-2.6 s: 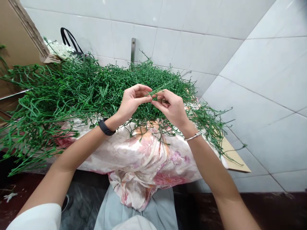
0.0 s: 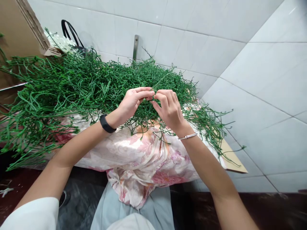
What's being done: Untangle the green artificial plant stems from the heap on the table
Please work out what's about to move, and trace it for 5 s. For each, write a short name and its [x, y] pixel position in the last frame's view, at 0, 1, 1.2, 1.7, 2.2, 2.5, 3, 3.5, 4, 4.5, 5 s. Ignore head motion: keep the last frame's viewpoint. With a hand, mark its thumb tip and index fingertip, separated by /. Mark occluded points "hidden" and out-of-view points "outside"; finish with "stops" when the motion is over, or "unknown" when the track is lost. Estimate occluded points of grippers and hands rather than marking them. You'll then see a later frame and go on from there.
green artificial plant stem: [157, 85] [159, 77] [155, 80] [144, 69] [154, 76] [159, 77] [180, 76] [190, 77] [196, 70] [174, 56] [194, 67]
left hand: [153, 94]/[152, 89] [155, 94]/[152, 83] [153, 93]/[149, 84] [147, 86]/[143, 77] [152, 91]/[149, 85] [155, 92]/[151, 86] [154, 82]/[156, 88] [159, 98]/[156, 84] [155, 88]/[158, 76] [164, 40]/[166, 36] [184, 58]/[178, 67]
right hand: [155, 102]/[153, 97] [154, 99]/[158, 105] [151, 100]/[154, 99] [155, 98]/[155, 104] [165, 99]/[165, 100] [150, 108]/[152, 103] [162, 91]/[156, 96] [170, 86]/[165, 90] [177, 82]/[170, 78] [184, 60]/[172, 58] [218, 74]/[214, 63]

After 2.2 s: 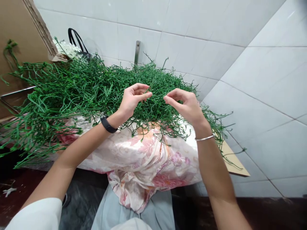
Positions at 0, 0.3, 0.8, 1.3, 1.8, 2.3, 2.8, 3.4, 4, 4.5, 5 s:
green artificial plant stem: [154, 80] [159, 81] [179, 80] [188, 81] [194, 75] [172, 63] [190, 73] [182, 116] [181, 120] [179, 122] [172, 124]
left hand: [152, 94]/[149, 89] [155, 95]/[151, 89] [155, 85]/[156, 91] [159, 101]/[156, 87] [155, 91]/[158, 80] [162, 51]/[164, 47] [181, 65]/[175, 73] [182, 115]/[173, 118] [176, 114]/[184, 111] [177, 116]/[179, 114] [173, 113]/[172, 118]
right hand: [165, 102]/[165, 102] [150, 110]/[152, 106] [162, 94]/[156, 99] [169, 89]/[165, 94] [176, 86]/[170, 82] [182, 66]/[170, 64] [211, 79]/[208, 70] [197, 114]/[187, 112] [193, 121]/[188, 116] [187, 119]/[184, 118] [217, 110]/[207, 109]

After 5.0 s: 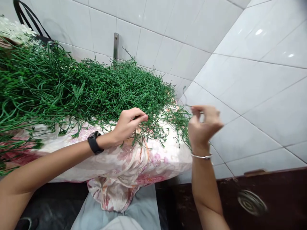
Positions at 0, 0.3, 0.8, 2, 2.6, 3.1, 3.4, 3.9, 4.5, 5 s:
green artificial plant stem: [150, 127] [151, 123] [154, 126] [157, 126] [156, 125] [158, 125] [157, 127] [155, 129] [156, 123] [154, 126]
left hand: [151, 116]/[150, 121] [152, 111]/[154, 110] [154, 122]/[151, 123] [156, 121]/[155, 123] [154, 119]/[152, 120] [153, 121]/[156, 122] [157, 120]/[153, 122] [159, 121]/[154, 126] [154, 112]/[155, 115] [156, 116]/[159, 116]
right hand: [189, 111]/[181, 111] [171, 115]/[165, 107] [161, 119]/[158, 121] [171, 118]/[165, 121] [170, 116]/[164, 120] [171, 117]/[166, 121] [168, 119]/[164, 124] [170, 117]/[164, 121] [173, 116]/[167, 113] [156, 124]/[157, 120]

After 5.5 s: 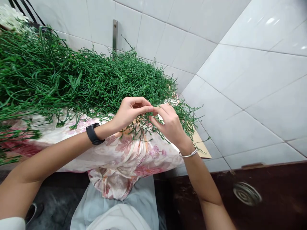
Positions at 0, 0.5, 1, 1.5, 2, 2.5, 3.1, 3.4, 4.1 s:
green artificial plant stem: [151, 118] [148, 117] [153, 110] [143, 116] [154, 112] [150, 118] [151, 120] [150, 120] [157, 114]
left hand: [155, 108]/[152, 110] [146, 99]/[143, 104] [148, 96]/[147, 100] [143, 93]/[141, 99] [148, 99]/[152, 93] [153, 109]/[153, 95] [152, 111]/[150, 114] [152, 109]/[147, 115] [154, 113]/[148, 111]
right hand: [151, 115]/[150, 114] [151, 119]/[151, 125] [170, 112]/[166, 108] [149, 119]/[147, 124] [169, 110]/[165, 104] [151, 111]/[150, 112] [156, 112]/[157, 116] [156, 111]/[157, 118] [168, 110]/[165, 108]

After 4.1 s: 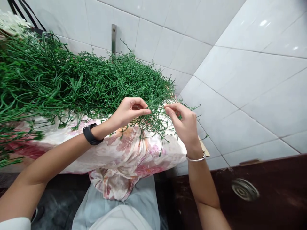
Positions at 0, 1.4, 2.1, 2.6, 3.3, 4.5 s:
green artificial plant stem: [156, 114] [157, 115] [154, 119] [154, 117] [150, 115] [153, 117]
left hand: [153, 112]/[147, 110] [151, 110]/[148, 113] [155, 114]/[151, 112] [150, 118]/[149, 119] [148, 111]/[146, 114] [155, 113]/[146, 118]
right hand: [167, 109]/[164, 107] [183, 108]/[178, 112] [154, 115]/[153, 117] [153, 118]/[155, 122] [150, 113]/[150, 120] [159, 110]/[159, 118]

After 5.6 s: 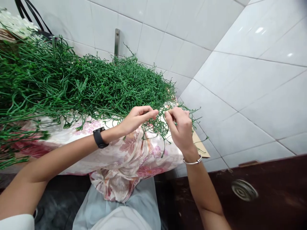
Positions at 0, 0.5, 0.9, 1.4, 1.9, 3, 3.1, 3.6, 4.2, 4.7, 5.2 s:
green artificial plant stem: [160, 118] [160, 121] [159, 122] [158, 126] [159, 123] [156, 122] [156, 122] [152, 119] [156, 118] [166, 121] [172, 129]
left hand: [158, 111]/[154, 120] [160, 121]/[155, 122] [159, 120]/[156, 119] [153, 127]/[145, 128] [156, 122]/[151, 128] [157, 120]/[153, 119] [156, 119]/[152, 120] [152, 115]/[143, 120] [145, 105]/[143, 106] [165, 121]/[166, 114] [166, 124]/[166, 128]
right hand: [166, 113]/[167, 120] [165, 118]/[166, 124] [162, 121]/[164, 125] [157, 123]/[159, 127] [168, 116]/[168, 123] [160, 119]/[159, 121] [160, 119]/[158, 120] [154, 116]/[155, 120] [167, 113]/[164, 115] [164, 118]/[159, 118] [170, 127]/[172, 121]

